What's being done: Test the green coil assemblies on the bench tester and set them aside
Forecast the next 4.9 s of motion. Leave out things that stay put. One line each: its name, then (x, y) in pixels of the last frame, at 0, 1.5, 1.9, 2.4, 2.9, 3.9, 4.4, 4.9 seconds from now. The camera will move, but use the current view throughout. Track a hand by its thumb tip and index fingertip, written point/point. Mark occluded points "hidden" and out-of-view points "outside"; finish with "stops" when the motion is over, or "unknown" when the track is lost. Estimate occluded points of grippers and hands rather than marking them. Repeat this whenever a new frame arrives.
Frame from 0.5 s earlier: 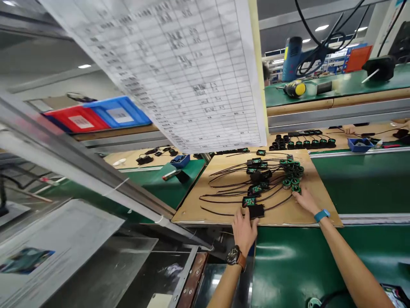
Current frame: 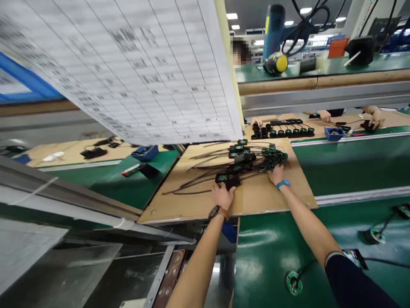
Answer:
green coil assembly with cable and black box: (354, 259) outside outside outside outside outside outside outside
right hand: (269, 170)/(274, 166) outside unknown

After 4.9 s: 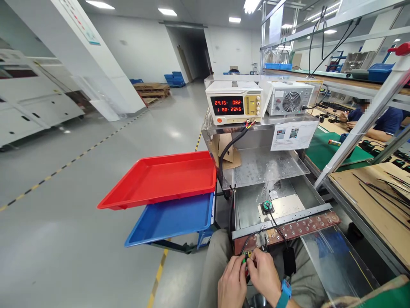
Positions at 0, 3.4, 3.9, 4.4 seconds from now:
green coil assembly with cable and black box: (289, 259) (231, 230) (357, 235) outside
right hand: (251, 258)/(250, 266) (266, 207)/(268, 201) outside outside

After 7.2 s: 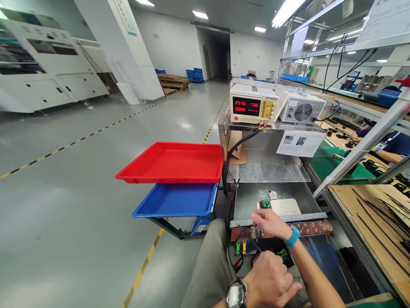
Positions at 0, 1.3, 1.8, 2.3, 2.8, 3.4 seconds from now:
left hand: (300, 285)/(284, 291) (241, 264)/(240, 279) (233, 266)/(238, 276) (238, 256)/(238, 275) (235, 250)/(238, 247) (234, 252)/(241, 249)
right hand: (251, 213)/(257, 222) (244, 268)/(243, 276) (240, 267)/(240, 276) (239, 264)/(238, 274) (241, 245)/(243, 252) (240, 244)/(240, 251)

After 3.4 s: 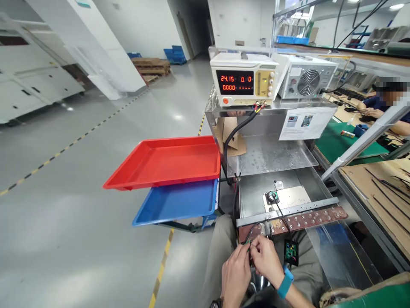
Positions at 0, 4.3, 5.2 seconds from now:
green coil assembly with cable and black box: (291, 252) outside hidden
left hand: (244, 253)/(252, 247) outside (235, 265)/(242, 260)

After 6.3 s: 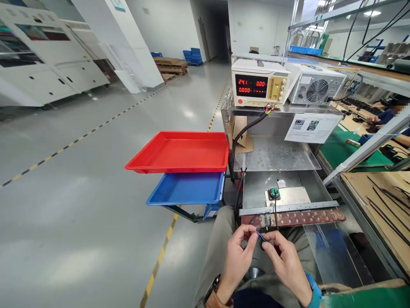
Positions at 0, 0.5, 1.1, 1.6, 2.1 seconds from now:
green coil assembly with cable and black box: (275, 224) (283, 247) (278, 246) stops
left hand: (255, 233)/(255, 233) (243, 238)/(243, 228) (246, 243)/(252, 233) (242, 246)/(252, 233) (242, 244)/(251, 233)
right hand: (264, 243)/(262, 244) (255, 241)/(254, 245) (251, 232)/(251, 239) (248, 229)/(251, 236) (247, 229)/(250, 237)

